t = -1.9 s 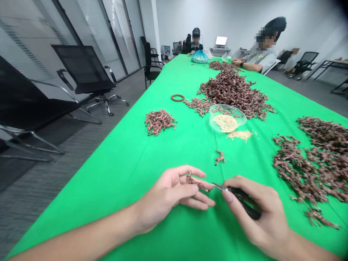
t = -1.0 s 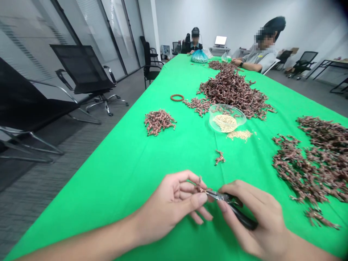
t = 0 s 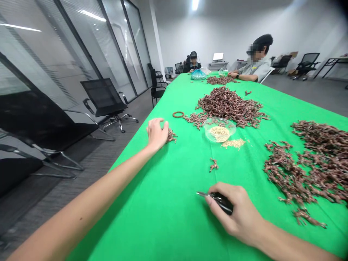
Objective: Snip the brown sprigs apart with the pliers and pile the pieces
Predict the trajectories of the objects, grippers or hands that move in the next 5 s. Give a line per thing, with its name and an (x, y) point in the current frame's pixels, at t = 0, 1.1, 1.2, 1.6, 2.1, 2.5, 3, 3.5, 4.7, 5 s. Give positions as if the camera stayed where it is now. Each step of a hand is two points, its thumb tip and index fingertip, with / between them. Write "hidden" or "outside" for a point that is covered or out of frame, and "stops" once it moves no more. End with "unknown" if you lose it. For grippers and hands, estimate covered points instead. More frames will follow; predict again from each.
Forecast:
black-handled pliers: (217, 200) (217, 193) (215, 191) (214, 190) (215, 193) (212, 196) (211, 197) (214, 196) (210, 201) (209, 201)
brown sprig: (214, 165) (197, 184) (196, 184) (193, 185) (196, 194) (196, 196) (195, 195) (190, 189) (195, 199) (194, 199)
left hand: (171, 124)/(168, 119) (201, 187)/(194, 178) (200, 188)/(195, 179) (199, 189)/(200, 185) (205, 206)/(200, 192) (206, 207)/(202, 195) (207, 206)/(201, 194) (201, 196)/(195, 185) (194, 205)/(204, 186) (193, 206)/(204, 186)
right hand: (208, 200)/(209, 203) (216, 198)/(213, 190) (215, 195)/(212, 191) (213, 193)/(211, 192) (214, 196)/(213, 189) (212, 197)/(212, 190) (209, 199)/(211, 193) (213, 199)/(212, 190) (209, 204)/(208, 194) (208, 203)/(208, 194)

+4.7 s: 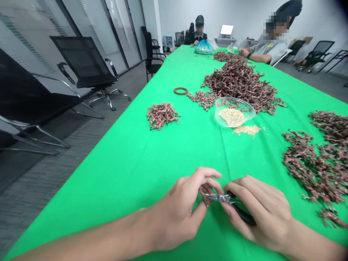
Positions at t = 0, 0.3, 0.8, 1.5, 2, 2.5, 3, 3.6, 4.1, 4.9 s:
black-handled pliers: (228, 200) (228, 201) (229, 202) (239, 191) (239, 196) (240, 195) (241, 194) (239, 197) (236, 192) (240, 191)
brown sprig: (206, 196) (205, 196) (206, 200) (211, 178) (209, 184) (210, 182) (211, 183) (211, 185) (205, 177) (209, 175)
left hand: (207, 205)/(223, 182) (206, 207)/(224, 182) (209, 212)/(227, 185) (220, 191)/(209, 172) (224, 199)/(214, 177) (224, 195)/(216, 173) (225, 197)/(217, 175) (225, 197)/(218, 175) (218, 189)/(211, 166) (223, 186)/(213, 165)
right hand: (226, 203)/(226, 191) (226, 203)/(226, 192) (227, 203)/(228, 196) (231, 192)/(231, 193) (229, 197)/(230, 203) (230, 196)/(230, 200) (232, 197)/(230, 200) (230, 197)/(235, 214) (234, 191)/(234, 205) (238, 193)/(231, 194)

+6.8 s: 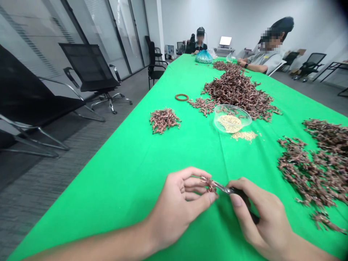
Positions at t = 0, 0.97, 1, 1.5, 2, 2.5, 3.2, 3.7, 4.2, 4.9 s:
black-handled pliers: (234, 193) (230, 198) (230, 197) (230, 199) (218, 219) (219, 220) (218, 220) (226, 219) (238, 193) (232, 197)
brown sprig: (210, 185) (162, 109) (162, 108) hidden hidden hidden hidden hidden hidden hidden
brown sprig: hidden hidden hidden hidden hidden hidden (284, 163) (238, 155) (209, 184) (211, 187)
left hand: (221, 196)/(212, 182) (171, 108)/(167, 107) (171, 107)/(167, 106) (171, 100)/(167, 100) (270, 147)/(268, 145) (291, 172)/(286, 165) (283, 168)/(283, 168) (248, 154)/(247, 154) (211, 181)/(212, 179) (214, 191)/(213, 187)
right hand: (232, 200)/(228, 193) (227, 202)/(224, 196) (227, 202)/(224, 196) (227, 204)/(224, 200) (216, 226)/(221, 219) (215, 229)/(222, 217) (214, 229)/(220, 215) (228, 227)/(228, 220) (234, 200)/(230, 191) (228, 205)/(225, 194)

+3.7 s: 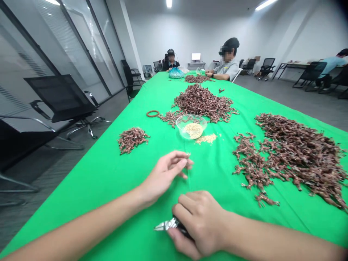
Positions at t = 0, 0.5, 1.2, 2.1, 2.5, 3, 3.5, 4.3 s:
black-handled pliers: (175, 225) (182, 197) (180, 202) (178, 206) (183, 199) (183, 198) (180, 203) (179, 206)
brown sprig: (184, 162) (154, 195) (158, 198) (155, 200) (153, 195) (153, 194) (154, 198) (157, 205)
left hand: (189, 161)/(194, 160) (155, 192)/(160, 190) (158, 202)/(161, 197) (162, 208)/(159, 204) (160, 205)/(157, 199) (159, 201)/(160, 194) (161, 205)/(163, 196) (164, 215)/(166, 203)
right hand: (172, 232)/(179, 224) (180, 205)/(176, 197) (177, 211)/(174, 201) (177, 213)/(174, 210) (180, 206)/(176, 201) (180, 205)/(177, 199) (179, 211)/(175, 201) (176, 212)/(174, 204)

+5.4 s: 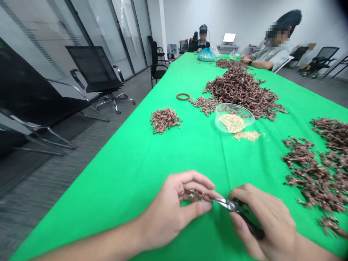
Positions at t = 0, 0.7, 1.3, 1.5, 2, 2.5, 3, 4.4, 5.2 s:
black-handled pliers: (236, 207) (231, 206) (227, 205) (229, 206) (230, 207) (229, 240) (226, 242) (231, 195) (221, 180)
brown sprig: (200, 195) (184, 164) (155, 118) hidden hidden hidden hidden hidden hidden
left hand: (219, 206)/(215, 192) (196, 168)/(190, 160) (164, 118)/(160, 107) (170, 118)/(168, 110) (173, 134)/(174, 130) (243, 159)/(244, 155) (297, 181)/(294, 176) (230, 143)/(225, 152) (233, 150)/(224, 152)
right hand: (234, 214)/(231, 204) (229, 212)/(226, 202) (224, 212)/(223, 204) (225, 213)/(225, 205) (226, 214)/(226, 206) (233, 256)/(226, 233) outside/(229, 235) (230, 207)/(222, 191) outside

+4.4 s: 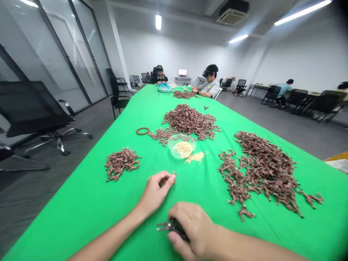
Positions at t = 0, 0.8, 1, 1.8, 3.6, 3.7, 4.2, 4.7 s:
black-handled pliers: (175, 227) (175, 213) stops
wide heap of brown sprigs: (260, 169) (260, 169) (260, 169) (254, 171) (252, 172) stops
left hand: (175, 177)/(175, 185) (179, 183)/(176, 184) (180, 184)/(177, 184) stops
right hand: (171, 240)/(169, 226) (247, 181)/(241, 167) (302, 157)/(299, 151) (263, 155)/(262, 150) (281, 149)/(280, 146) (274, 150)/(273, 147) (266, 157)/(265, 152) (254, 155)/(257, 150)

